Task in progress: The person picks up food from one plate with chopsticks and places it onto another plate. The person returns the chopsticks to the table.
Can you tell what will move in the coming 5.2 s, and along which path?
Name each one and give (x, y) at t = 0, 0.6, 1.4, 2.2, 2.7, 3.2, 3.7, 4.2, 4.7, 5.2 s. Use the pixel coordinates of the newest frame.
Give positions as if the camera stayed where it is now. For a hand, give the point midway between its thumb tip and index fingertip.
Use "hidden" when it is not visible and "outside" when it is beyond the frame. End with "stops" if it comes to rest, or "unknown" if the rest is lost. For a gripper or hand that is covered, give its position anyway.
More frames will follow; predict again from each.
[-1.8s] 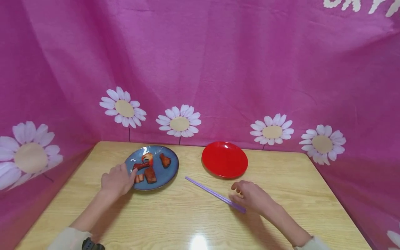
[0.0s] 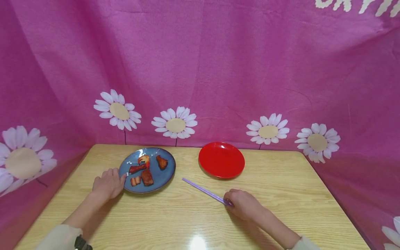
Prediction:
pair of purple chopsticks: (212, 195) (211, 195) (211, 194) (212, 181) (213, 179) (210, 185) (206, 181) (212, 186) (217, 180) (216, 174)
right hand: (228, 201) (229, 200) (228, 200) (227, 189) (223, 186) (220, 193) (220, 188) (215, 193) (223, 180) (229, 165)

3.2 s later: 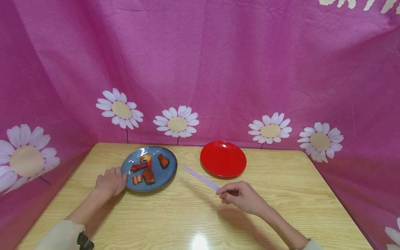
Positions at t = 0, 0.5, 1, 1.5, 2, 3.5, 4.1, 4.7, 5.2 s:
pair of purple chopsticks: (211, 184) (208, 180) (214, 185) (219, 179) (218, 173) (188, 153) (180, 152) (175, 154) (178, 154)
right hand: (222, 193) (222, 187) (217, 192) (225, 179) (231, 164) (197, 146) (188, 145) (182, 145) (188, 146)

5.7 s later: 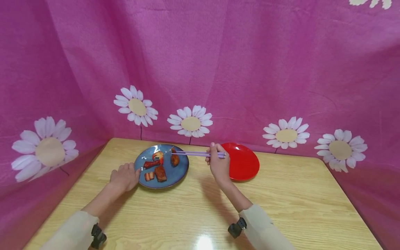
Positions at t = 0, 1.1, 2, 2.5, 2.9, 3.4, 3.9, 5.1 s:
pair of purple chopsticks: (198, 154) (241, 156) (246, 154) (241, 155) (241, 153) (216, 151) (190, 151) (174, 150)
brown chicken wing: (174, 158) (212, 155) (223, 157) (227, 160) stops
right hand: (211, 147) (255, 150) (257, 148) (249, 148) (248, 146) (225, 143) (201, 142) (182, 142)

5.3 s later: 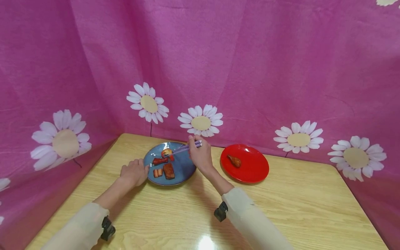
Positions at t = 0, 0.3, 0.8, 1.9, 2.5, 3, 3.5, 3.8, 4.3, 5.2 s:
pair of purple chopsticks: (184, 149) (187, 148) (194, 146) (217, 143) (234, 144) (248, 144) (257, 146) (262, 150) (266, 153) (265, 155)
orange shrimp: (168, 153) (169, 153) (173, 149) (188, 142) (202, 141) (216, 140) (227, 142) (233, 147) (238, 151) (240, 153)
right hand: (192, 140) (196, 139) (204, 138) (231, 136) (247, 137) (261, 137) (271, 140) (275, 144) (278, 146) (276, 149)

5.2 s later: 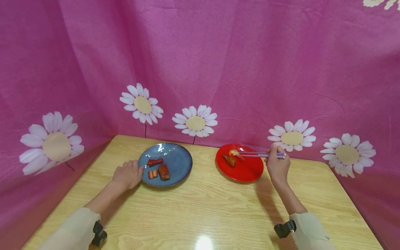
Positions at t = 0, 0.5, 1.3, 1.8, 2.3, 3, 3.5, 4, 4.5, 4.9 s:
pair of purple chopsticks: (259, 154) (259, 155) (244, 151) (223, 151) (209, 151) (186, 153) (181, 155) (178, 154) (176, 153) (180, 154)
right hand: (270, 148) (269, 147) (253, 142) (233, 142) (219, 141) (198, 144) (193, 145) (188, 145) (188, 143) (194, 143)

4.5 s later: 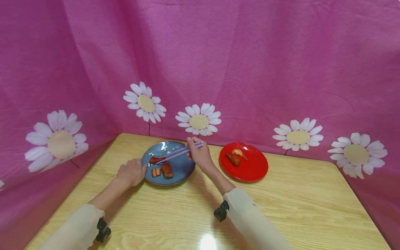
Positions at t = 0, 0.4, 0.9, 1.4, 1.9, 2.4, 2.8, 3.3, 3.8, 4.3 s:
pair of purple chopsticks: (179, 152) (183, 153) (190, 152) (201, 150) (214, 150) (230, 149) (241, 149) (253, 151) (267, 154) (275, 156)
dark red sausage: (157, 160) (158, 159) (163, 155) (172, 151) (183, 150) (196, 146) (207, 146) (221, 146) (233, 149) (242, 150)
right hand: (191, 142) (197, 142) (206, 141) (217, 141) (231, 142) (245, 141) (256, 142) (271, 144) (283, 149) (292, 150)

